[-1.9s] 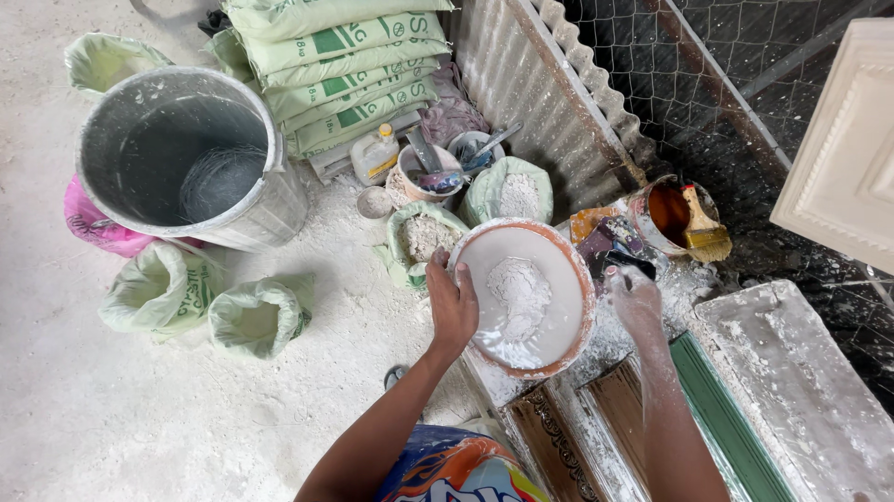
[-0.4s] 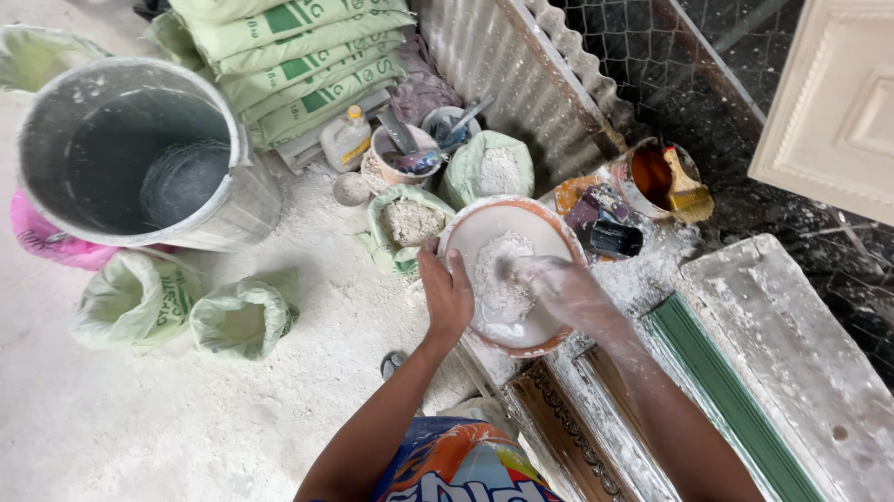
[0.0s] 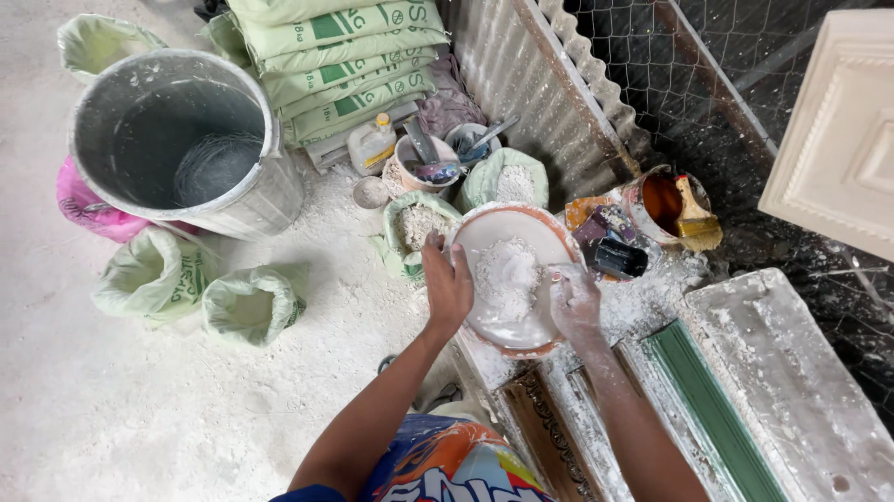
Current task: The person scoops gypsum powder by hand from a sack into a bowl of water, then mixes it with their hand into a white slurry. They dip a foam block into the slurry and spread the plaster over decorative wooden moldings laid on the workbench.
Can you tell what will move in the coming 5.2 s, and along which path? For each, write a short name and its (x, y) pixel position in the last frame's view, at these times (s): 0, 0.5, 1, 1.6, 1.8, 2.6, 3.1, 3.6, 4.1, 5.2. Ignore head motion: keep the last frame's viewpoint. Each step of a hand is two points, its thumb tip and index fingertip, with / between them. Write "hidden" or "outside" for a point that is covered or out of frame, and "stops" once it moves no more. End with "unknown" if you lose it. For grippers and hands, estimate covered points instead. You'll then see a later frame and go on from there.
left hand: (457, 246)/(435, 233) (443, 243)/(421, 230) stops
right hand: (558, 278)/(555, 269) (552, 276)/(551, 268) (550, 273)/(550, 267) (550, 273)/(548, 266) (551, 273)/(549, 267) (551, 273)/(549, 267) (550, 273)/(549, 267) (551, 274)/(549, 268) (540, 260)/(538, 240) (511, 258)/(517, 250)

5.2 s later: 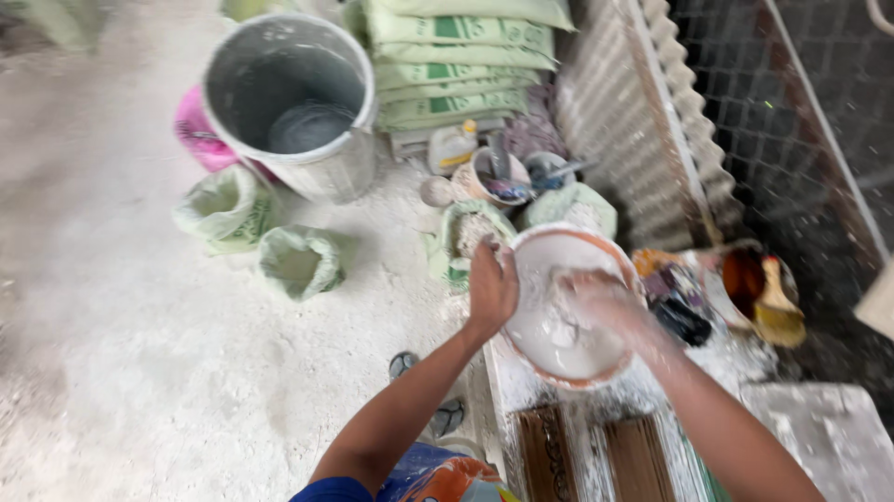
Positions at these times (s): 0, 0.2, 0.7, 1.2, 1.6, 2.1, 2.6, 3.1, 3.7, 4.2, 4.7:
left hand: (506, 250)/(490, 236) (505, 248)/(486, 236) (495, 245)/(480, 235) (490, 244)/(474, 233) (494, 243)/(478, 232) (495, 243)/(482, 233) (494, 243)/(481, 232) (497, 247)/(486, 237) (505, 254)/(491, 242) (515, 262)/(505, 253) (517, 265)/(506, 254)
right hand: (567, 292)/(575, 286) (563, 329)/(559, 313) (557, 281)/(556, 271) (533, 272)/(533, 269) (553, 294)/(558, 292) (558, 306)/(560, 276) (527, 277)/(531, 265) (545, 317)/(549, 285) (571, 336)/(573, 334) (571, 348)/(580, 305) (553, 345)/(557, 319)

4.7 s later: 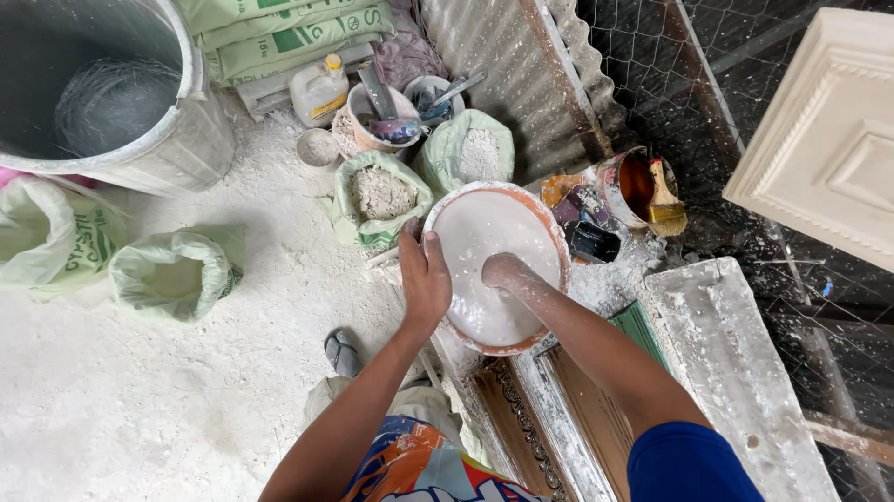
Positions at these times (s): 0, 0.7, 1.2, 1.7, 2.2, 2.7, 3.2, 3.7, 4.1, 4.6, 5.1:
right hand: (479, 286)/(476, 259) (495, 267)/(482, 264) (509, 286)/(509, 275) (489, 281)/(487, 267) (483, 275)/(465, 252) (450, 290)/(465, 288) (464, 290)/(463, 282) (466, 277)/(460, 263) (458, 276)/(448, 253) (493, 283)/(481, 254) (477, 278)/(472, 257)

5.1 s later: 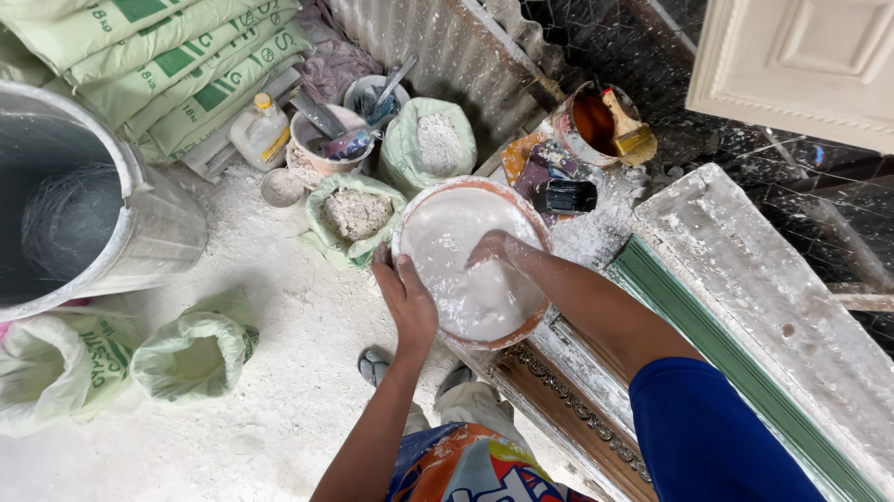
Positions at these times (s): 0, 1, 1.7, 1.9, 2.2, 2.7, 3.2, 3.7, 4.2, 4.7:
orange plastic mixing bowl: (471, 262) (467, 257) (458, 244) (457, 242) (459, 243) (460, 244) (459, 245) (462, 248) (463, 253) (472, 263)
left hand: (401, 256)/(383, 243) (392, 252)/(374, 239) (368, 238)/(351, 234) (365, 234)/(351, 235) (362, 239)/(338, 235) (363, 237)/(340, 232) (364, 236)/(343, 232) (366, 243)/(346, 237) (374, 248)/(355, 239) (397, 253)/(385, 237)
right hand: (469, 263)/(458, 244) (451, 270)/(454, 269) (434, 257)/(430, 253) (443, 260)/(439, 256) (455, 262)/(454, 256) (449, 252)/(447, 248) (450, 255)/(440, 255) (436, 263)/(431, 259) (470, 271)/(451, 262) (491, 266)/(489, 265)

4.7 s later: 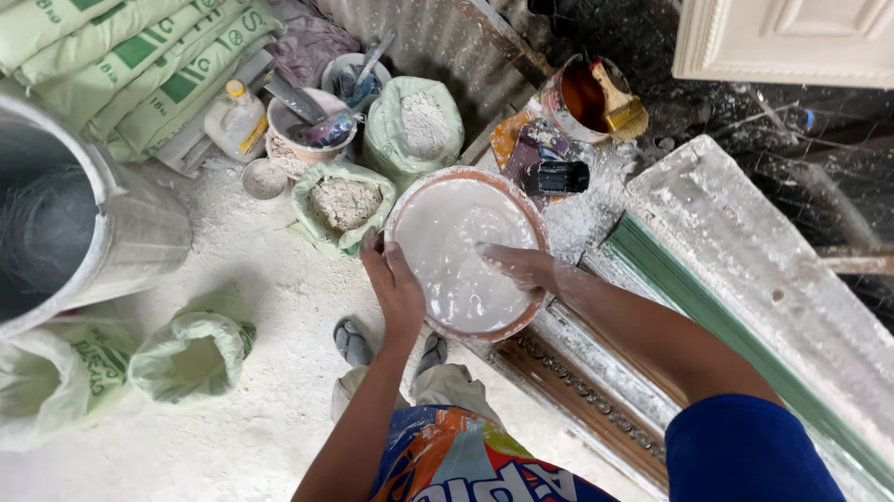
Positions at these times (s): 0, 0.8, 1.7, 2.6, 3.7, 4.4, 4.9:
right hand: (486, 251)/(483, 249) (468, 246)/(448, 242) (438, 268)/(446, 264) (458, 256)/(462, 257) (474, 256)/(471, 259) (472, 265)/(469, 263) (457, 276)/(457, 272)

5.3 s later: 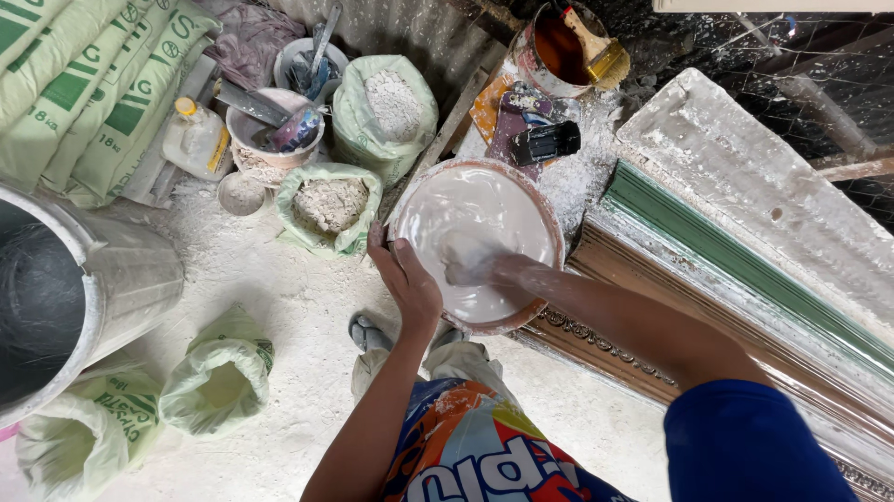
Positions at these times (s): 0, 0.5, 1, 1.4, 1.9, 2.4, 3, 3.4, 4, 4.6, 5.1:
right hand: (463, 274)/(458, 269) (451, 258)/(445, 246) (442, 269)/(432, 247) (468, 267)/(462, 242) (446, 259)/(447, 248) (454, 257)/(450, 251) (466, 263)/(465, 249) (450, 260)/(440, 248) (447, 263)/(440, 247) (423, 267)/(423, 256) (420, 269)/(419, 258)

